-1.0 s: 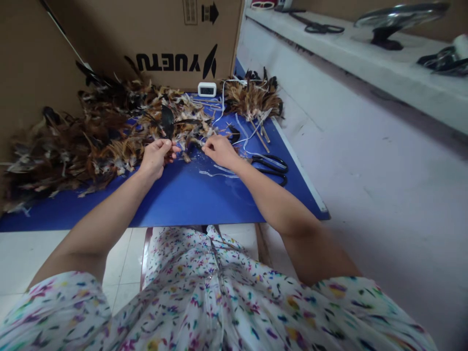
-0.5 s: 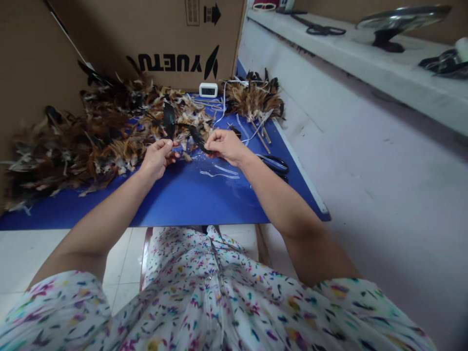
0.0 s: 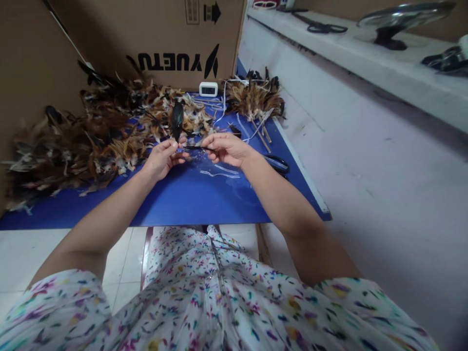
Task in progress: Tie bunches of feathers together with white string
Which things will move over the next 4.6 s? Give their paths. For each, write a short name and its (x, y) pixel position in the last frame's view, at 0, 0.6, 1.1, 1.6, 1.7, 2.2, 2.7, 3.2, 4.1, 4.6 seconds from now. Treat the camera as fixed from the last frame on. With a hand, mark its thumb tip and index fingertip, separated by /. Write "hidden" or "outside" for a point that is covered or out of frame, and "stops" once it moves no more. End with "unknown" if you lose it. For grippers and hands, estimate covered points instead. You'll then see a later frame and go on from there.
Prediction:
bunch of black feathers: (177, 121) (186, 131) (191, 131) (195, 133) (198, 132) (202, 134) (180, 116) (172, 109) stops
broad black feather: (195, 148) (200, 137) (218, 131) (217, 132) (218, 131) hidden hidden hidden hidden hidden
left hand: (181, 144)/(179, 149) (185, 149)/(184, 152) (189, 152)/(188, 155) (193, 154)/(192, 158) (193, 155)/(193, 158) (197, 157)/(195, 161) (183, 145)/(180, 149) (177, 141)/(174, 145) stops
right hand: (208, 148)/(205, 144) (194, 153)/(198, 151) (194, 138)/(202, 144) (191, 143)/(200, 148) (191, 143)/(200, 148) (191, 145)/(200, 149) (236, 131)/(230, 130) (241, 137)/(235, 137) (244, 129)/(242, 129) (232, 129)/(232, 129)

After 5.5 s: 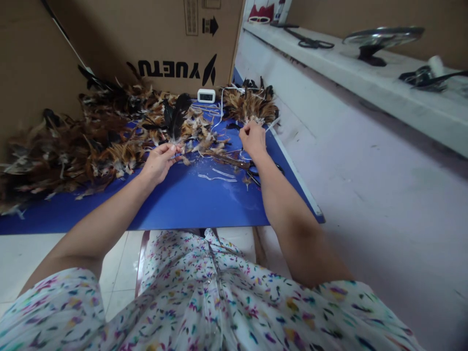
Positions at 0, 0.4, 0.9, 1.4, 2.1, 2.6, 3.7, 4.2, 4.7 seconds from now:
bunch of black feathers: (175, 118) (174, 116) (182, 121) (189, 128) (197, 134) (200, 136) (205, 136) (204, 139) (201, 134)
long curved black feather: (234, 126) (207, 134) (204, 143) (202, 143) (215, 140) (215, 141) (223, 134) (219, 136) (216, 128)
left hand: (179, 147)/(176, 152) (178, 147)/(175, 151) (183, 150)/(180, 154) (186, 152)/(180, 155) (192, 155)/(186, 160) (194, 158)/(190, 164) (192, 162)/(192, 168) (194, 164)/(193, 169) (196, 161)/(193, 166)
right hand: (243, 131)/(239, 132) (219, 136)/(223, 136) (215, 144)/(219, 142) (214, 145)/(217, 145) (185, 153)/(195, 159) (186, 152)/(193, 161) (194, 147)/(200, 155) (192, 152)/(200, 159) (184, 155)/(194, 162)

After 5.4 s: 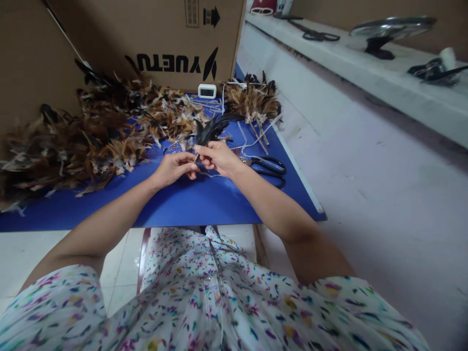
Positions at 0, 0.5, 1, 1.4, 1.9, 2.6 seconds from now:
right hand: (190, 146)/(204, 154) (190, 150)/(201, 156) (186, 149)/(201, 156) (186, 149)/(201, 156) (187, 150)/(201, 158) (187, 153)/(199, 165)

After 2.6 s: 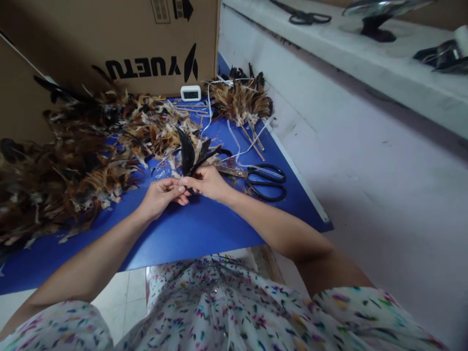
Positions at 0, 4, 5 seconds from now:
bunch of black feathers: (193, 155) (131, 135) (126, 134)
left hand: (188, 189)/(187, 188) (148, 157)/(152, 167) (144, 156)/(149, 164)
right hand: (176, 180)/(191, 187) (176, 180)/(170, 179) (183, 137)/(182, 139)

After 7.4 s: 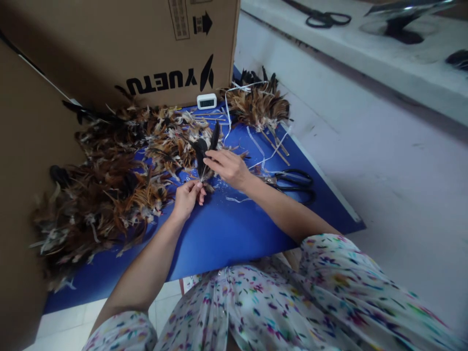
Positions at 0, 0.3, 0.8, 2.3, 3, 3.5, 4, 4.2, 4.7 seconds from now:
bunch of black feathers: (203, 153) (187, 152) (172, 151) (175, 152) (180, 151) stops
narrow black feather: (214, 139) (193, 134) (170, 136) (175, 133) (182, 131) (181, 132) (184, 134) stops
left hand: (204, 181)/(204, 192) (199, 178)/(198, 185) (193, 177)/(191, 183) (193, 177)/(193, 183) stops
right hand: (213, 164)/(204, 162) (236, 158)/(230, 157) (239, 158)/(234, 159) (235, 158)/(235, 154) (247, 159)/(240, 156) (231, 154)/(225, 155) (214, 136)/(217, 132) (213, 135)/(216, 134) (224, 118)/(227, 113)

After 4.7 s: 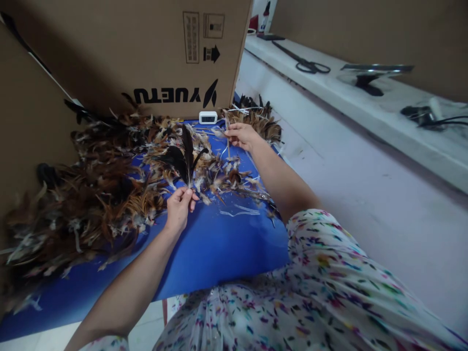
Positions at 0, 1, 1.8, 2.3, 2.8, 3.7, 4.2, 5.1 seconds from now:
bunch of black feathers: (183, 161) (167, 161) (168, 160) (169, 160) (170, 160) (171, 160) (172, 160) (167, 155)
narrow black feather: (188, 145) (164, 144) (166, 142) (168, 142) (170, 141) (172, 142) (173, 142) hidden
short white string: (227, 144) (222, 156) (216, 155) (222, 174) (220, 178) (216, 185) stops
right hand: (225, 135)/(228, 130) (227, 149)/(223, 149) (225, 153)/(225, 153) (231, 163)/(228, 165) (210, 170)/(214, 166) (209, 163)/(210, 154) (206, 157)/(209, 159) (216, 206)/(212, 207)

